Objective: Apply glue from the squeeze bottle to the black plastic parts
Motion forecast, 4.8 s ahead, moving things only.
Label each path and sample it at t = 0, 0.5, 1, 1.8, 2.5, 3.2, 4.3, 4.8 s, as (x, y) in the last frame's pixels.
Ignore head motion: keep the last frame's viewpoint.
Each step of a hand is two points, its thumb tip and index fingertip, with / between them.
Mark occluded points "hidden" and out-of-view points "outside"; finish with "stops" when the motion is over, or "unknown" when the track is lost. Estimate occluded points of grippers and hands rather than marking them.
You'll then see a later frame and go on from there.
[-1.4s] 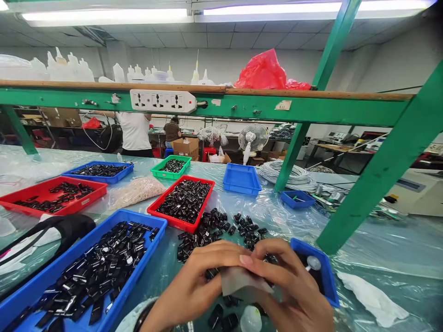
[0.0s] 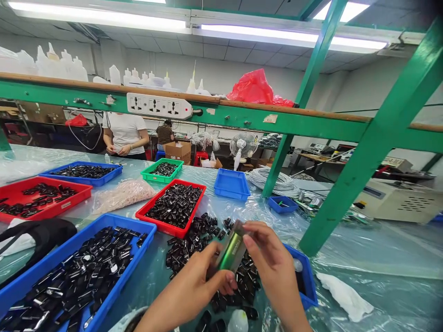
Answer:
green tube in a silver and clear pouch: (231, 251) (232, 235) (230, 232) (231, 233) (234, 241) (232, 238) (250, 251) (250, 249)
left hand: (232, 268)/(231, 264) (222, 244)/(218, 234) (215, 239)/(208, 239) (215, 238)/(209, 242) (241, 264)/(234, 264) (236, 258)/(227, 264) (219, 254)/(227, 245) (219, 250)/(223, 236)
right hand: (248, 235)/(245, 229) (255, 228)/(256, 225) (254, 230)/(253, 229) (258, 230)/(254, 232) (237, 238)/(236, 239) (235, 241)/(235, 239) (242, 265)/(231, 233) (250, 262)/(232, 234)

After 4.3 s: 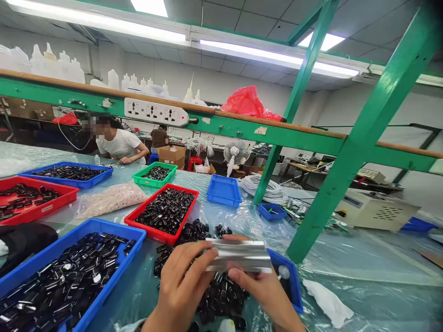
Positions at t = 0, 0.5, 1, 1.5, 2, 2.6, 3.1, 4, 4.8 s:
green tube in a silver and clear pouch: (238, 256) (238, 254) (230, 241) (232, 238) (232, 237) (231, 237) (230, 237) (230, 241) (219, 258)
left hand: (209, 260)/(216, 251) (209, 256)/(214, 241) (213, 247)/(204, 263) (218, 249)/(217, 263) (215, 246)/(211, 264) (215, 245)/(211, 265) (216, 248)/(214, 264) (219, 252)/(221, 259) (205, 254)/(218, 246)
right hand: (230, 270)/(221, 238) (238, 267)/(223, 240) (227, 247)/(226, 250) (230, 243)/(227, 244) (230, 242)/(230, 249) (230, 240)/(231, 250) (231, 240)/(230, 249) (228, 245)/(224, 240) (224, 255)/(214, 250)

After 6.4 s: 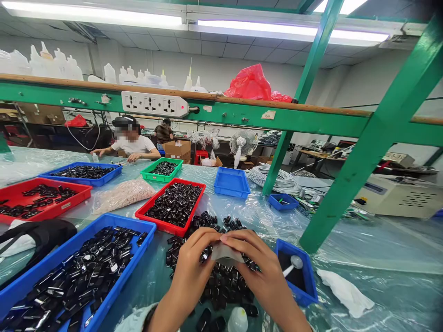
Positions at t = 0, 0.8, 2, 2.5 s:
green tube in a silver and clear pouch: (226, 251) (237, 229) (231, 233) (232, 239)
left hand: (214, 246)/(226, 241) (222, 244)/(224, 237) (221, 242)/(225, 248) (224, 246)/(225, 240)
right hand: (231, 248)/(219, 242) (238, 232)/(233, 228) (236, 228)/(229, 229) (233, 242)/(232, 239)

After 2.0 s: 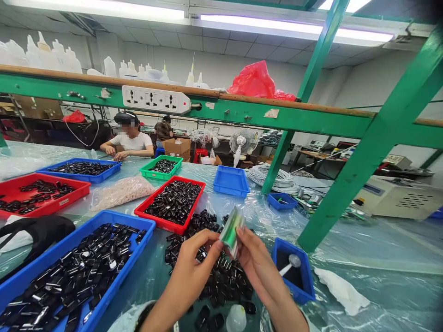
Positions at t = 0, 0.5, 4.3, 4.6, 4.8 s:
right hand: (237, 227)/(230, 228) (234, 241)/(233, 238) (321, 268)/(314, 258) (269, 302)/(265, 291) (234, 330)/(234, 294)

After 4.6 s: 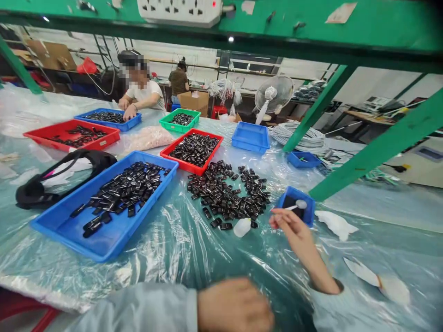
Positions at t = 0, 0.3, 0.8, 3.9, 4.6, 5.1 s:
small glossy black plastic part: (216, 222) (215, 221) (211, 221) (202, 235) stops
left hand: (261, 309)/(253, 290) (218, 225)/(220, 216) (216, 226)/(220, 225) (177, 272)/(181, 280) (210, 236)/(209, 235) (208, 240)/(212, 241)
right hand: (276, 215)/(272, 211) (242, 230)/(245, 213) (238, 230)/(244, 222) (270, 303)/(263, 290) (235, 235)/(241, 226) (234, 236)/(237, 224)

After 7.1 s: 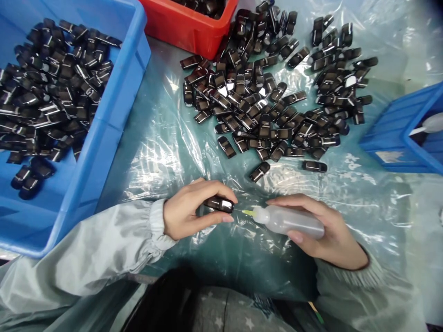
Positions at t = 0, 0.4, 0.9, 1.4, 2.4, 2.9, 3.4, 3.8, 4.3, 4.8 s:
translucent glue squeeze bottle: (289, 221) (291, 221) (287, 221) (282, 216) (288, 211) (295, 208) stops
left hand: (234, 217)/(236, 203) (233, 217)/(236, 204) (235, 221)/(237, 206) (236, 229)/(238, 207) (226, 209)/(240, 197) (226, 208)/(240, 196) (226, 209)/(237, 196) (228, 208)/(230, 209) (227, 211)/(229, 220) (227, 209)/(227, 217)
right hand: (280, 227)/(271, 205) (282, 228)/(273, 205) (275, 229)/(268, 204) (279, 229)/(269, 201) (291, 212)/(278, 193) (307, 210)/(291, 191) unknown

